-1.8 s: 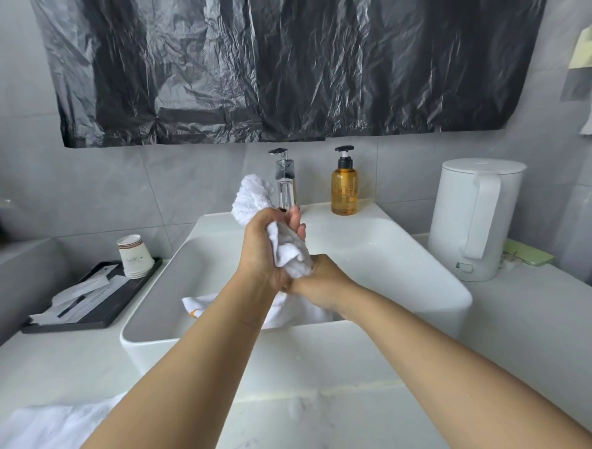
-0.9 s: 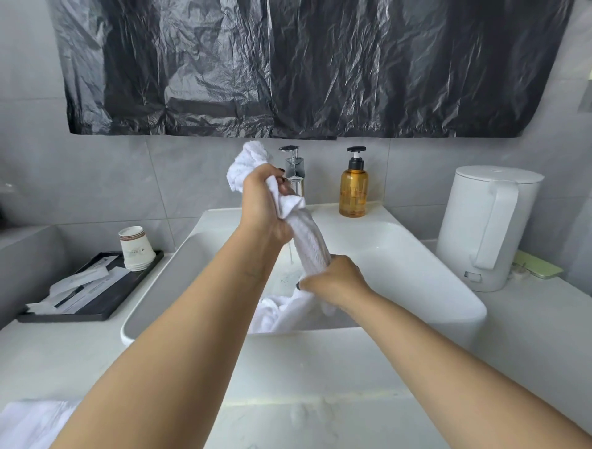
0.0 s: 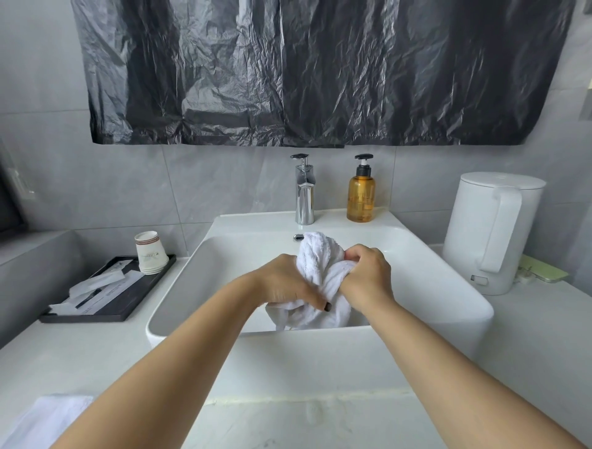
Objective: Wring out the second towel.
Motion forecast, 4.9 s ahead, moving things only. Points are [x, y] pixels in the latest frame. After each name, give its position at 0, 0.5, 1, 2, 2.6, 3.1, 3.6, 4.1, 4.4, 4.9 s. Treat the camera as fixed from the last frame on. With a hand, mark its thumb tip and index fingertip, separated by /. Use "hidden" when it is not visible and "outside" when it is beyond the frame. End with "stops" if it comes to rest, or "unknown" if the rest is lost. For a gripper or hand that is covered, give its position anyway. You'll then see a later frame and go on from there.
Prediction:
white towel: [319, 278] [308, 281] [313, 271] [302, 279] [283, 242] [283, 237] [290, 237] [281, 236] [282, 240] [294, 255]
left hand: [324, 307]/[318, 290] [309, 286]/[309, 278] [309, 275]/[308, 268] [311, 308]/[305, 297] [303, 250]/[300, 250] [307, 250]/[298, 240] [310, 240]/[305, 239] [297, 236]/[291, 225] [305, 240]/[293, 231] [309, 241]/[300, 234]
right hand: [355, 274]/[340, 259] [322, 298]/[317, 291] [324, 256]/[316, 252] [295, 235]/[304, 248] [313, 219]/[293, 250] [299, 245]/[290, 262] [305, 252]/[304, 268] [317, 233]/[297, 238] [311, 224]/[277, 237] [298, 268]/[287, 271]

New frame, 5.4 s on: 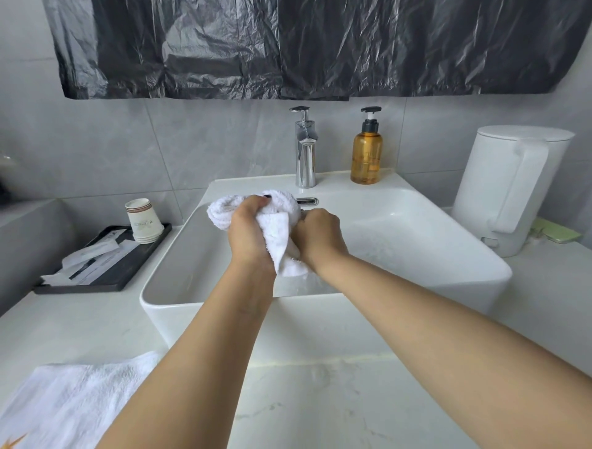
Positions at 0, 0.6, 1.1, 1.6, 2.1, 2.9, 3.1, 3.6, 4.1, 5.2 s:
white towel: [275, 227] [283, 230] [333, 226] [344, 232] [345, 235] [333, 211] [308, 212] [315, 207] [333, 198] [347, 205]
left hand: [279, 200]/[275, 208] [286, 207]/[288, 211] [285, 212]/[297, 218] [322, 220]/[310, 209] [261, 244]/[270, 245] [326, 213]/[337, 222] [293, 138]/[323, 155] [339, 100]/[348, 122] [325, 93]/[324, 109] [241, 107]/[224, 119]
right hand: [301, 222]/[292, 235] [311, 216]/[308, 232] [412, 135]/[397, 154] [351, 98]/[388, 131] [329, 124]/[376, 131] [385, 137]/[403, 173] [382, 175]/[374, 203] [350, 109]/[338, 131] [340, 61]/[341, 81] [429, 94]/[432, 98]

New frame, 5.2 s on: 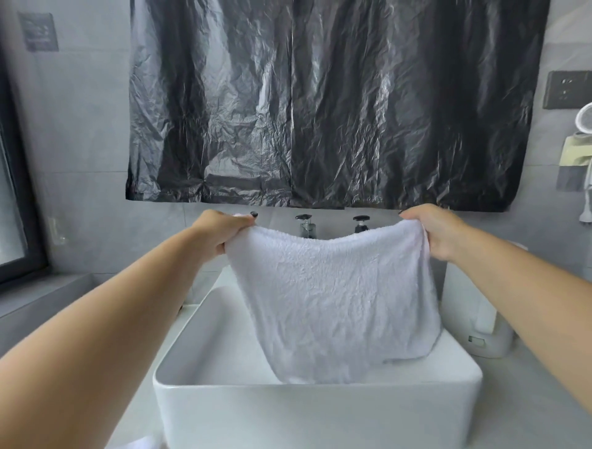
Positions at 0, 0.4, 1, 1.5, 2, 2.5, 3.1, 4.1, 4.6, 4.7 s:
white towel: [338, 301] [343, 307] [329, 297] [333, 295] [306, 278] [295, 276] [308, 272] [326, 318] [326, 309] [322, 311]
left hand: [258, 222]/[245, 228] [262, 228]/[237, 223] [254, 207]/[251, 196] [264, 192]/[263, 189] [313, 209]/[313, 191] [290, 204]/[285, 181] [304, 185]/[309, 184] [366, 282]/[349, 271] [344, 275]/[343, 256] [342, 273]/[343, 256]
right hand: [398, 219]/[401, 222] [406, 269]/[405, 276] [421, 270]/[423, 263] [397, 199]/[407, 204] [322, 171]/[318, 166] [329, 219]/[342, 225] [312, 174]/[308, 176] [374, 250]/[363, 244] [360, 292]/[364, 280] [366, 296]/[371, 293]

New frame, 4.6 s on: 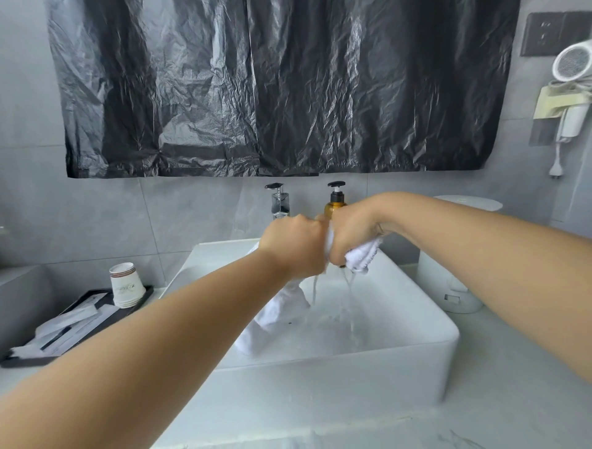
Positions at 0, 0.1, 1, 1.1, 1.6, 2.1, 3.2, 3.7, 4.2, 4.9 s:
white towel: [301, 282] [296, 284] [282, 266] [284, 265] [300, 268] [306, 251] [332, 217] [302, 253] [308, 266] [232, 300]
left hand: [318, 245]/[316, 225] [316, 243]/[317, 225] [284, 223]/[277, 223] [286, 229]/[283, 222] [306, 249]/[306, 230] [320, 311]/[325, 295] [277, 249]/[303, 275] [259, 287]/[270, 291] [272, 305]/[274, 310] [232, 266]/[254, 290]
right hand: [335, 262]/[339, 249] [342, 265]/[347, 262] [272, 276]/[279, 274] [275, 286]/[279, 279] [287, 287]/[280, 278] [276, 259]/[277, 247] [299, 206]/[311, 213] [262, 267]/[274, 271] [280, 276]/[288, 282] [232, 307]/[242, 296]

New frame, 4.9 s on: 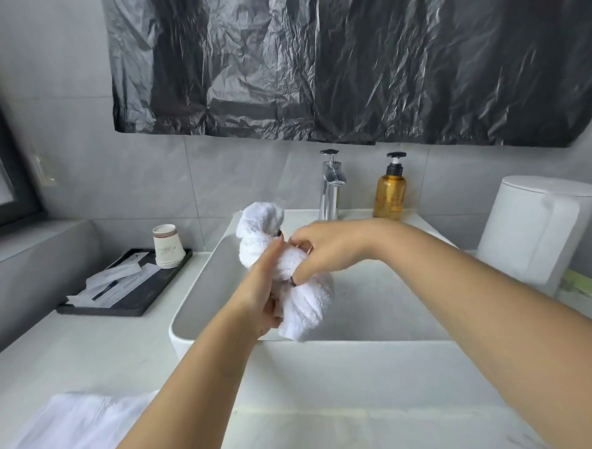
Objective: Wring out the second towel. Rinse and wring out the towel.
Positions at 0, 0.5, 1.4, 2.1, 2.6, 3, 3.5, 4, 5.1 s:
white towel: [289, 270] [268, 274] [287, 281] [288, 283] [289, 284] [290, 287] [317, 261] [344, 248] [346, 249]
left hand: [291, 234]/[308, 261] [284, 252]/[279, 269] [307, 260]/[300, 278] [309, 260]/[300, 276] [304, 259]/[297, 275] [307, 259]/[294, 275] [335, 225]/[330, 245] [346, 209]/[349, 218] [329, 221]/[329, 222]
right hand: [291, 278]/[299, 267] [347, 299]/[348, 306] [340, 160]/[336, 161] [352, 145]/[341, 153] [336, 231]/[333, 227] [314, 233]/[314, 230] [346, 237]/[339, 241] [347, 214]/[347, 226] [343, 208]/[344, 214]

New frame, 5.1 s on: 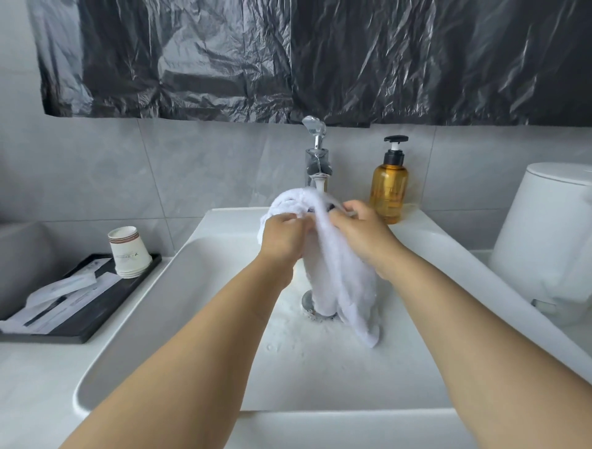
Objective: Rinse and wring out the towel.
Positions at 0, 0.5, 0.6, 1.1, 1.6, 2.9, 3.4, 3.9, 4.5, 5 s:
white towel: [333, 259] [350, 264] [344, 273] [344, 270] [343, 276] [352, 283] [328, 276] [334, 275] [335, 269] [320, 269]
left hand: [312, 224]/[310, 227] [312, 202]/[293, 234] [314, 205]/[298, 240] [302, 196]/[293, 215] [317, 237]/[332, 217] unknown
right hand: [330, 208]/[330, 215] [379, 208]/[382, 220] [351, 220]/[368, 210] [386, 239]/[380, 236] [323, 238]/[325, 207] [335, 224]/[353, 230] [316, 236]/[328, 236] [310, 261]/[325, 253] [351, 214]/[346, 214] [301, 242]/[304, 232]

